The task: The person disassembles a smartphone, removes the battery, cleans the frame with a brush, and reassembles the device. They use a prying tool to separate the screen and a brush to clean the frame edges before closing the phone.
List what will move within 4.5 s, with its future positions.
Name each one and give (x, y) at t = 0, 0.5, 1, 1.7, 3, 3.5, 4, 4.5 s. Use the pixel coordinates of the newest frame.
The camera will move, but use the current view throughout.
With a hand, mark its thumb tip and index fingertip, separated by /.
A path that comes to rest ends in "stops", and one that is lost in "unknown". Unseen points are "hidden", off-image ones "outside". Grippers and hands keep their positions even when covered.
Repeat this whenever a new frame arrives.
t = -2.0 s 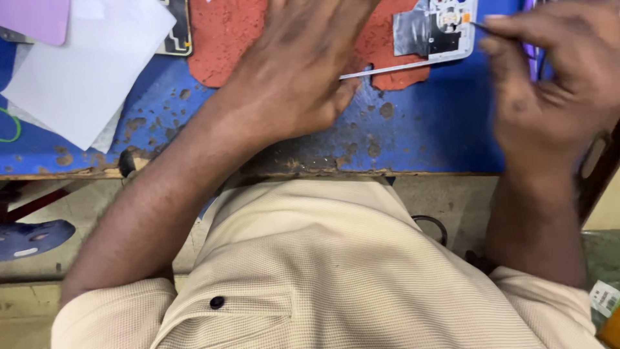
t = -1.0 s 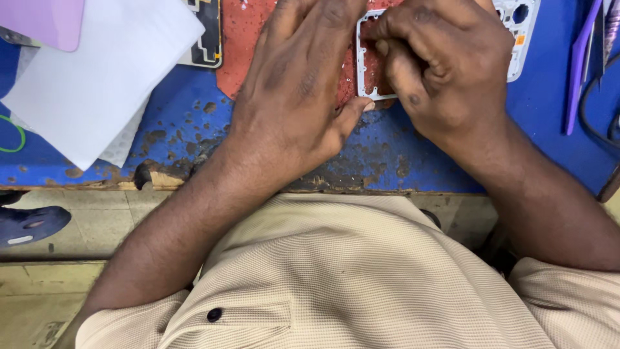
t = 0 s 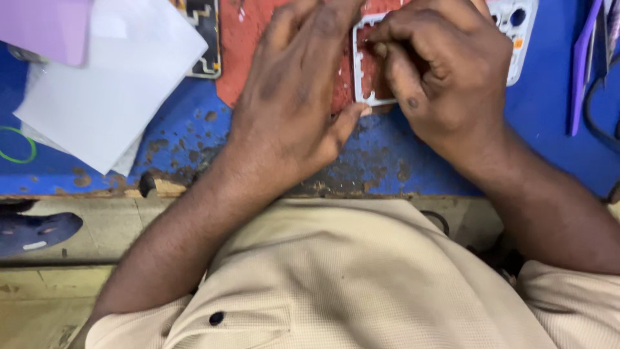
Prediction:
metal tweezers: hidden (370, 55) (369, 52) (368, 66) (371, 56) (373, 62) (373, 79) (372, 70)
right hand: (407, 52)/(388, 41) (405, 62)/(388, 51) (405, 60)/(387, 52) (397, 66)/(387, 59) (397, 65)/(392, 61) (397, 65)/(392, 62) (390, 77)/(387, 75) (390, 75)/(389, 72)

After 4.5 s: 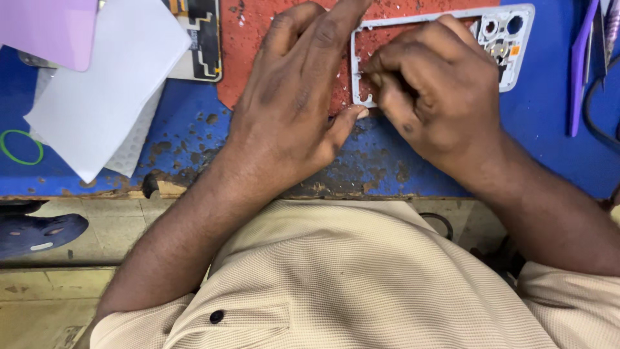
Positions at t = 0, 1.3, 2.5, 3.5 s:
silver phone mid-frame: (438, 55) (434, 64) (421, 69) (484, 65)
purple toothbrush: (576, 65) (576, 65) (576, 65) (607, 77)
metal tweezers: (366, 74) (364, 39) hidden hidden
left hand: (356, 117)/outside (359, 120)/(343, 9) (359, 122)/(357, 4) (505, 89)/outside
right hand: (384, 79)/(383, 76) (400, 50)/(385, 40) (435, 78)/(434, 76) (598, 117)/outside

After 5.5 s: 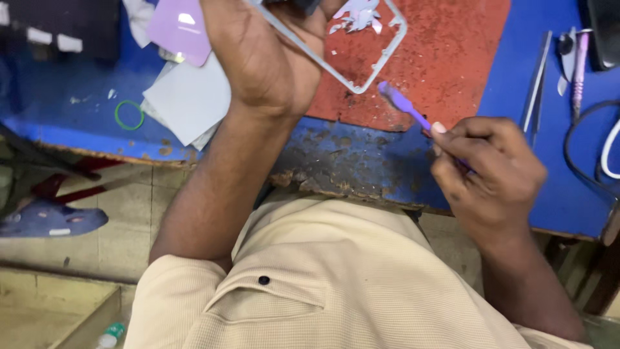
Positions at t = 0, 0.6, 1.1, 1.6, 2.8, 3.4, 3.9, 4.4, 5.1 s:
silver phone mid-frame: (329, 21) (328, 34) (402, 88) (464, 77) outside outside (613, 73) (590, 80) (413, 87)
purple toothbrush: (426, 124) (498, 79) (480, 89) (529, 86) stops
phone body with exposed battery: hidden hidden hidden hidden hidden hidden (463, 84) (399, 105) (391, 105)
left hand: outside outside (349, 59)/outside (240, 91)/(244, 90) unknown
right hand: (431, 142)/(435, 140) (502, 105)/(505, 101) (444, 150)/(484, 100) (504, 123)/(469, 67) outside outside outside outside/(602, 77) (406, 136)/(413, 105)

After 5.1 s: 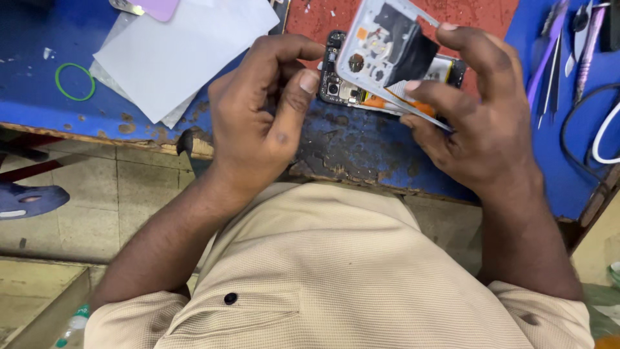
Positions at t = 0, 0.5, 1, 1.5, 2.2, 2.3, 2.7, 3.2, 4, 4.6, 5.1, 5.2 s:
silver phone mid-frame: (417, 63) (393, 93) (399, 79) (394, 72) (393, 66) (391, 66) (389, 66) (391, 65) (394, 68) (391, 64) stops
phone body with exposed battery: (390, 82) (395, 95) (397, 81) (393, 76) (391, 70) (389, 70) (387, 70) (388, 69) (390, 72) (387, 69) stops
left hand: (312, 69)/(312, 54) (371, 53)/outside (381, 72)/(369, 19) (363, 69)/(362, 35) (362, 67)/(359, 31) (361, 67)/(360, 29) (357, 67)/(356, 31) (352, 85)/(366, 56) (355, 113)/(349, 84) (353, 113)/(347, 81) (347, 109)/(342, 79) (345, 108)/(341, 81)
right hand: (403, 117)/(419, 85) (386, 145)/(426, 118) (392, 124)/(392, 115) (398, 119)/(381, 107) (395, 111)/(380, 103) (396, 110)/(378, 99) (392, 109)/(381, 101) (395, 105)/(395, 89) (398, 111)/(380, 94) (401, 107)/(380, 84) (407, 114)/(374, 83) (408, 113)/(375, 83)

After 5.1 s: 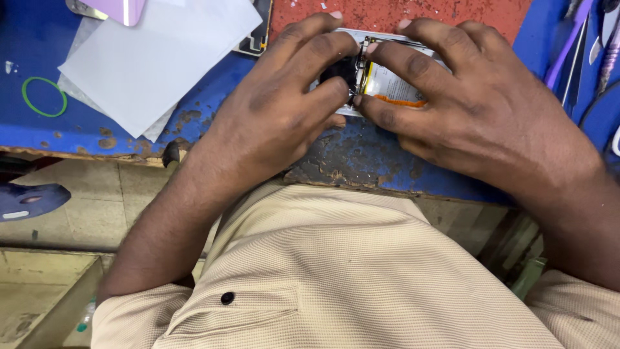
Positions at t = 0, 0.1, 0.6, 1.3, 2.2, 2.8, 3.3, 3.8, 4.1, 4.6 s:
silver phone mid-frame: (380, 76) (380, 74) (378, 72) (386, 84) (416, 71) (405, 68) (407, 78) (441, 57) (469, 122) (457, 136)
phone body with exposed battery: (380, 78) (380, 76) (378, 76) (386, 86) (413, 84) (403, 79) (402, 88) (422, 109) (459, 135) (449, 150)
left hand: (338, 125)/(330, 97) (336, 125)/(329, 98) (334, 118)/(325, 96) (345, 125)/(383, 48) (363, 85)/(374, 61) (377, 86)/(371, 70) (384, 82)/(405, 36) (421, 104)/(433, 60) (424, 135)/(465, 124) (417, 131)/(459, 132)
right hand: (403, 129)/(366, 99) (404, 128)/(367, 98) (398, 131)/(364, 97) (399, 132)/(388, 78) (431, 96)/(437, 80) (425, 87)/(438, 69) (419, 84)/(439, 82) (473, 108)/(498, 80) (477, 138)/(540, 100) (467, 148)/(517, 125)

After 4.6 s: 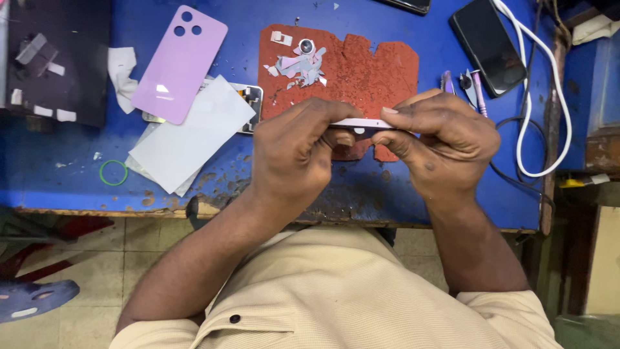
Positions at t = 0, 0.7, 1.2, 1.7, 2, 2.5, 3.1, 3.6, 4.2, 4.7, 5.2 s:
silver phone mid-frame: (362, 122) (381, 100) (381, 129) (359, 125) (353, 129) (336, 132) (354, 98) (391, 87) (391, 86) (400, 87) (387, 99)
phone body with exposed battery: (361, 131) (377, 115) (382, 133) (359, 129) (353, 134) (336, 137) (358, 120) (385, 97) (386, 95) (399, 94) (387, 105)
left hand: (341, 123)/(355, 112) (343, 126)/(354, 89) (361, 144)/(345, 137) (321, 135)/(328, 113) (311, 137)/(325, 122) (315, 144)/(330, 118) (334, 125)/(332, 98) (358, 140)/(372, 86) (350, 132)/(359, 90) (356, 131)/(365, 84) (366, 123)/(370, 109)
right hand: (374, 133)/(392, 114) (397, 124)/(414, 102) (374, 137)/(380, 114) (383, 133)/(387, 118) (371, 141)/(376, 122) (349, 143)/(355, 128) (385, 113)/(392, 102) (397, 90)/(401, 75) (391, 84)/(397, 65) (390, 87)/(394, 67) (382, 97)/(382, 77)

